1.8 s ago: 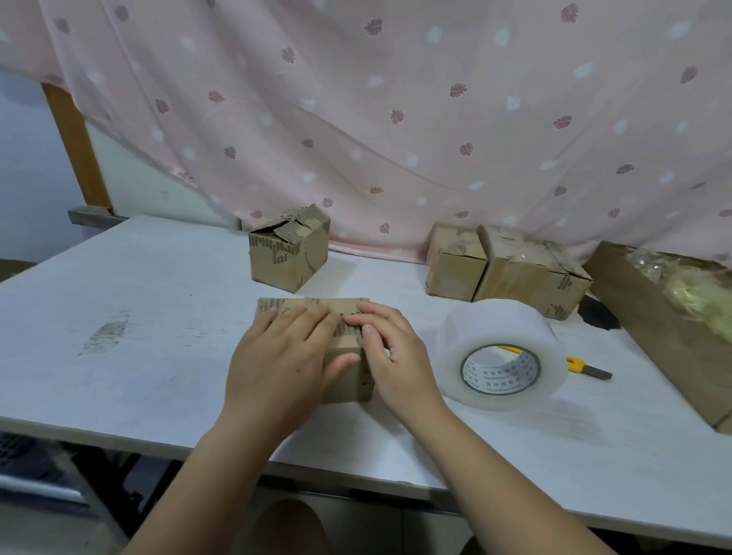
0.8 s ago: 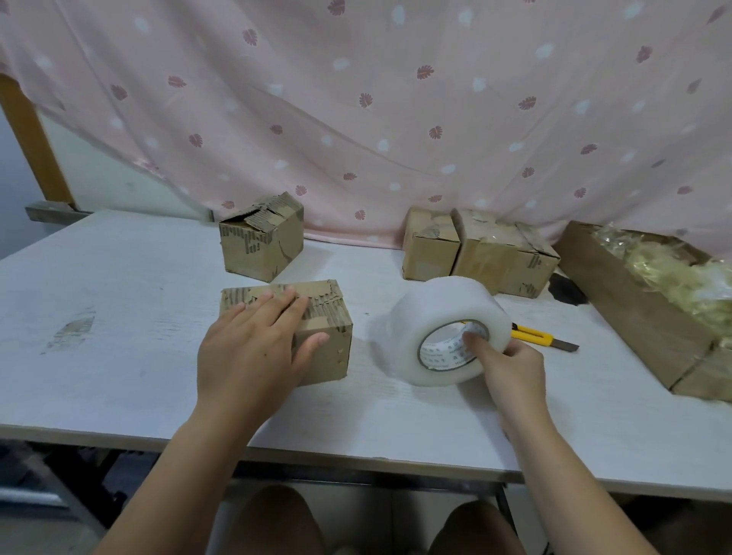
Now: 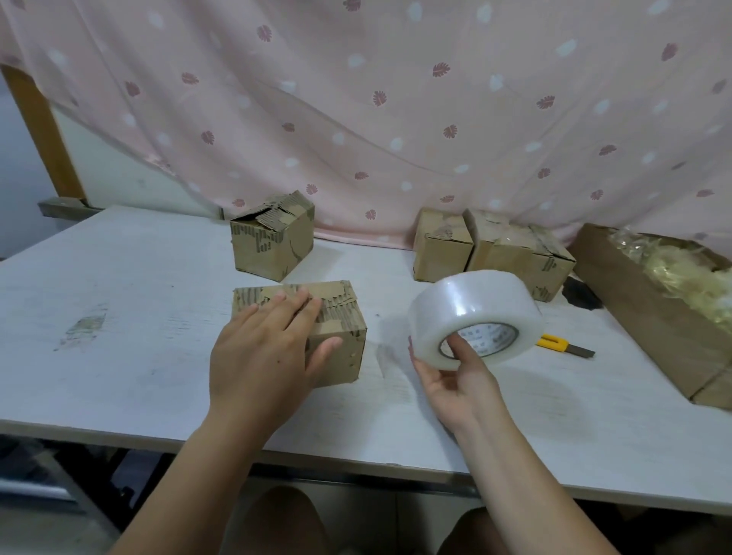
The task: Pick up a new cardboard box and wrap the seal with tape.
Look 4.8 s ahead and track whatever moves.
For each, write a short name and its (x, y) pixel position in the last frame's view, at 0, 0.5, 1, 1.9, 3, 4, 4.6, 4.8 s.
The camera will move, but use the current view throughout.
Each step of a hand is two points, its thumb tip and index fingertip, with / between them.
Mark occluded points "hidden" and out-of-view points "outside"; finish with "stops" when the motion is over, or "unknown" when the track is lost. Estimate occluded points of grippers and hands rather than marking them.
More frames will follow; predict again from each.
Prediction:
small printed cardboard box: (304, 332) (301, 330) (334, 346) (416, 363) stops
roll of clear packing tape: (475, 319) (480, 321) (588, 239) (516, 269) (504, 257) (513, 270) (520, 265) (516, 274)
left hand: (332, 335)/(305, 310) (334, 325)/(310, 292) (353, 317)/(356, 295) (394, 290)/(423, 293) (375, 292)/(389, 314) (380, 298)/(390, 319) (382, 300)/(394, 323) (385, 302)/(399, 323)
right hand: (436, 328)/(430, 328) (452, 321)/(437, 296) (512, 242)/(494, 226) (467, 271)/(441, 273) (475, 270)/(476, 270) (483, 280)/(485, 285) (489, 278)/(490, 281) (492, 280)/(499, 281)

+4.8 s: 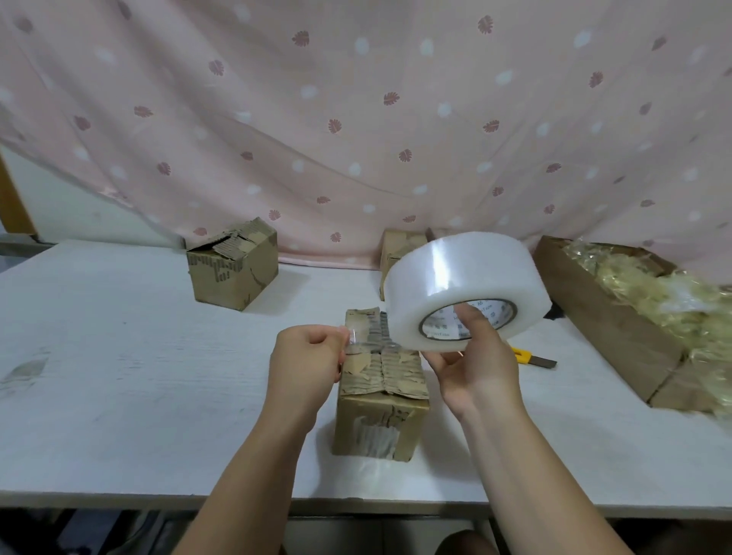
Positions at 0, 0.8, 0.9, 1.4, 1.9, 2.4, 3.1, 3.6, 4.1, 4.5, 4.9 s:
roll of clear packing tape: (467, 292) (467, 306) (470, 308) (465, 304) (463, 304) (467, 308) (464, 306) (485, 317) (483, 341) (478, 351) (475, 353)
left hand: (343, 327)/(355, 349) (336, 336)/(353, 329) (335, 329)/(345, 316) (335, 335)/(328, 301) (327, 348)/(323, 325) (375, 359)/(347, 343) (427, 366)/(413, 314) (422, 363)/(396, 311) (423, 364)/(414, 319) (422, 366)/(416, 319) (438, 380)/(416, 317)
right hand: (445, 299)/(452, 299) (445, 336)/(456, 323) (445, 337)/(456, 328) (447, 333)/(454, 326) (446, 334)/(450, 328) (444, 338)/(449, 333) (445, 335)/(446, 326) (482, 342)/(490, 331) (483, 363)/(491, 354) (478, 367)/(490, 358) (479, 370)/(489, 359)

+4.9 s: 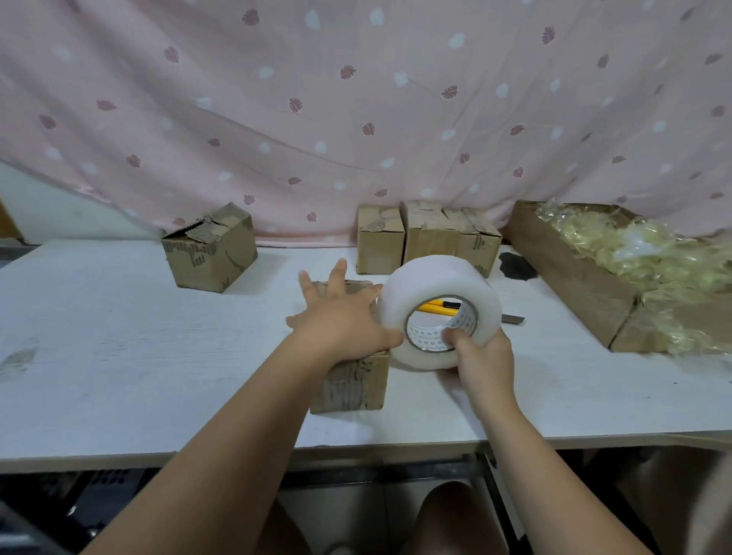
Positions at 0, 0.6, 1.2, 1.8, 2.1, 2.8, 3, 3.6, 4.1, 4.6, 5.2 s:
small printed cardboard box: (349, 349) (348, 339) (336, 351) (338, 355) (340, 355) (334, 347) (335, 347) (340, 344) (308, 354) (306, 361) (310, 363)
roll of clear packing tape: (439, 312) (419, 264) (380, 268) (365, 268) (367, 268) (433, 303) (425, 305) (428, 281) (365, 259) (321, 257) (313, 262)
left hand: (400, 338)/(381, 283) (351, 300)/(341, 255) (309, 303)/(317, 265) (313, 320)/(307, 277) (311, 319)/(306, 278) (303, 316)/(305, 280) (303, 316)/(301, 279) (314, 327)/(313, 295) (297, 296)/(302, 259) (300, 320)/(284, 273) (306, 337)/(304, 300)
right hand: (443, 328)/(453, 317) (428, 269)/(436, 265) (359, 295)/(370, 284) (362, 293)/(362, 290) (362, 293)/(359, 294) (437, 314)/(438, 311) (433, 316)/(445, 300) (415, 301)/(461, 274) (365, 284)/(421, 227) (314, 287)/(328, 263) (319, 281)/(323, 282)

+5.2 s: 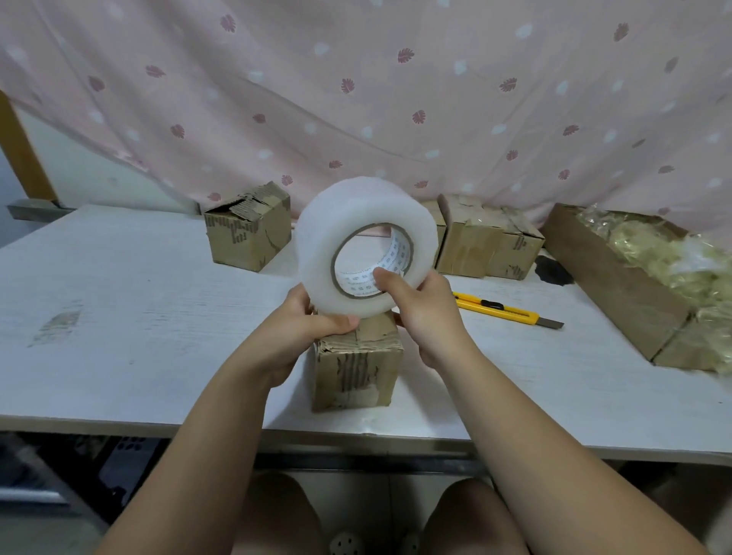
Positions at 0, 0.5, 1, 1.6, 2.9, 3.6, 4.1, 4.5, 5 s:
small printed cardboard box: (356, 350) (359, 345) (359, 343) (359, 343) (349, 328) (370, 343) (358, 343) (363, 339) (361, 338)
roll of clear packing tape: (367, 248) (432, 252) (447, 305) (444, 310) (436, 286) (415, 247) (369, 249) (446, 262) (468, 318)
left hand: (360, 324)/(352, 286) (367, 328)/(355, 296) (350, 318)/(349, 293) (343, 298)/(349, 282) (325, 295)/(324, 277) (387, 279)/(369, 236) (357, 307)/(338, 265) (352, 304)/(352, 273) (358, 307)/(354, 277)
right hand: (373, 269)/(374, 270) (448, 255)/(449, 253) (455, 311)/(459, 305) (449, 318)/(470, 303) (446, 292)/(445, 293) (410, 271)/(428, 248) (386, 267)/(399, 249) (460, 263)/(469, 251) (483, 321)/(498, 295)

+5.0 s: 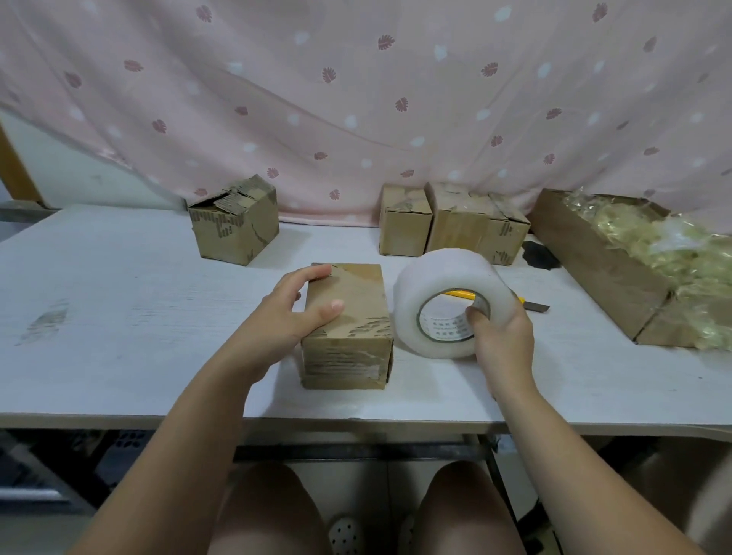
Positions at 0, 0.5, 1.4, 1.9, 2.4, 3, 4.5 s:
small printed cardboard box: (347, 326) (347, 327) (378, 313) (384, 338) (384, 338) (371, 332) (359, 332)
roll of clear packing tape: (453, 303) (450, 305) (450, 240) (396, 241) (403, 236) (443, 246) (449, 265)
left hand: (341, 295)/(337, 266) (425, 318)/(374, 273) (384, 277)/(378, 245) unknown
right hand: (468, 306)/(482, 280) (464, 310)/(486, 279) (425, 272)/(428, 255) (402, 260)/(410, 250) (405, 260)/(411, 256) (448, 259)/(437, 268) (459, 251)/(471, 240)

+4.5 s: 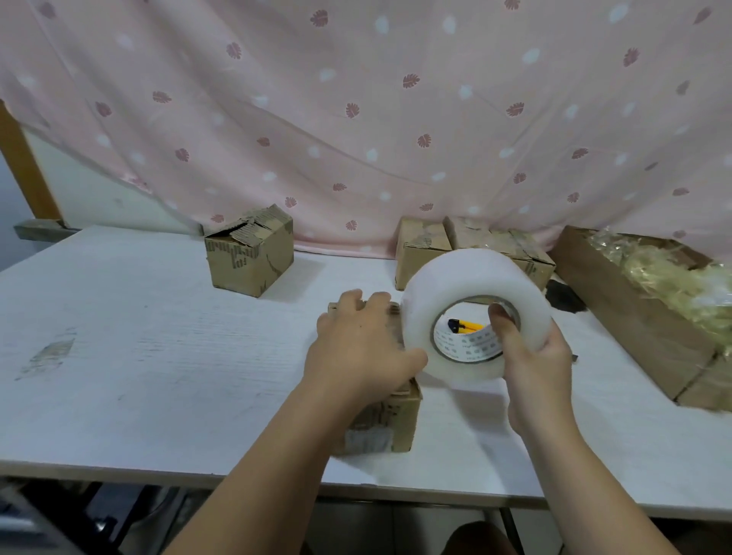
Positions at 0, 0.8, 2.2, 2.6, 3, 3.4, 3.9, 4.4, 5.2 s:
small printed cardboard box: (375, 383) (393, 391) (395, 375) (387, 359) (354, 376) (357, 376) (361, 375) (364, 368) (365, 369)
roll of clear packing tape: (476, 316) (397, 289) (487, 335) (476, 298) (395, 274) (364, 273) (384, 269) (436, 275) (480, 346)
left hand: (417, 349)/(387, 291) (390, 357)/(371, 304) (359, 331)/(372, 314) (349, 325)/(354, 297) (348, 314)/(350, 261) (353, 351)/(343, 289) (353, 343)/(349, 296) (349, 342)/(350, 299) (358, 340)/(364, 291)
right hand: (487, 301)/(502, 292) (396, 312)/(402, 294) (490, 336)/(515, 324) (486, 303)/(498, 286) (402, 282)/(437, 238) (368, 309)/(386, 279) (392, 292)/(403, 274) (450, 291)/(464, 258) (495, 358)/(517, 312)

